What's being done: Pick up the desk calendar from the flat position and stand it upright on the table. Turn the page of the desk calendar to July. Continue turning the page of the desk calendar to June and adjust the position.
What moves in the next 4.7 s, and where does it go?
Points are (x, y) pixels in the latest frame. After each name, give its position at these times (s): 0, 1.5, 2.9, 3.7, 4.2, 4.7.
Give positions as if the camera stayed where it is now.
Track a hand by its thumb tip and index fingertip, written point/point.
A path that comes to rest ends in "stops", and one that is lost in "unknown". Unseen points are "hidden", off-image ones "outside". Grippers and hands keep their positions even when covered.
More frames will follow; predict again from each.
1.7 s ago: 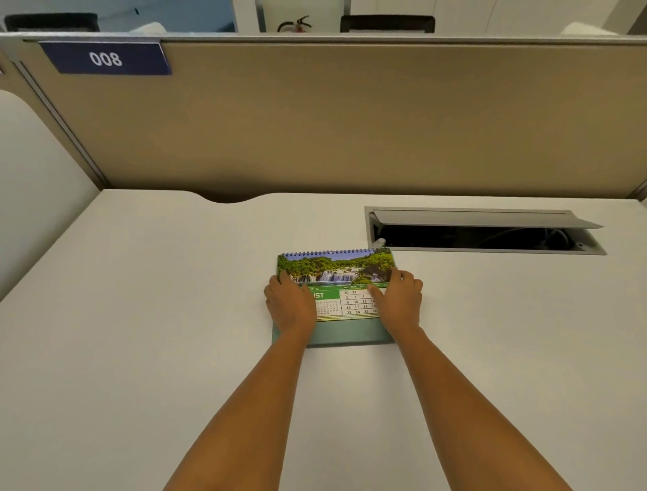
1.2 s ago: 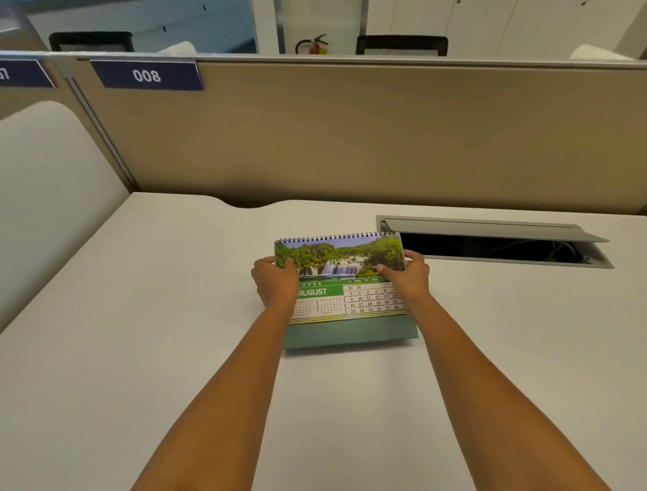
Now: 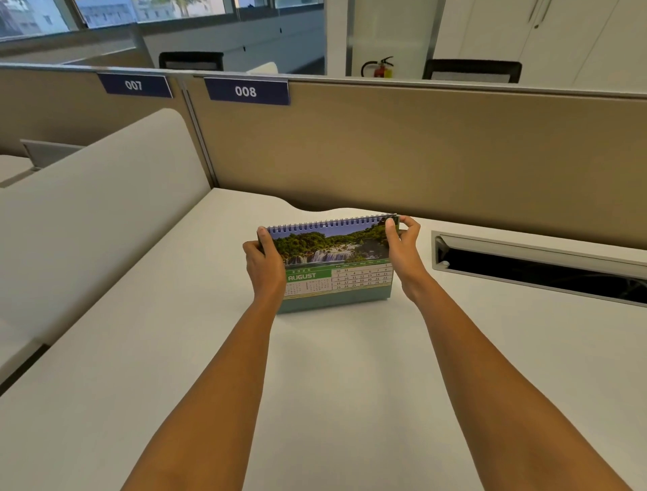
left hand: (262, 230)/(267, 244) (268, 229)/(260, 232) stops
right hand: (390, 221)/(394, 218) (396, 200)/(400, 222) (401, 204)/(390, 195) (394, 221)/(395, 216) (389, 234)/(392, 217) (386, 199)/(401, 221)

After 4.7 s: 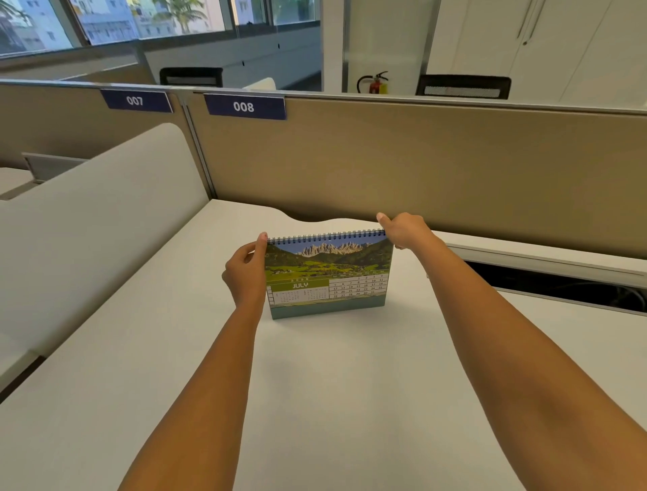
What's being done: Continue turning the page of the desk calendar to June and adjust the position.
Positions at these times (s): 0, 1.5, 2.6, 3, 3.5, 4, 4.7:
left hand: (259, 234)/(262, 242) (261, 239)/(257, 236) (258, 241)/(266, 243) (265, 245)/(260, 241) (267, 247)/(258, 243) (264, 242)/(262, 243) (258, 251)/(253, 244)
right hand: (380, 210)/(394, 232) (388, 208)/(387, 205) (401, 235)/(386, 238) (392, 238)/(396, 231) (382, 244)/(392, 234) (380, 237)/(387, 229) (393, 241)/(397, 234)

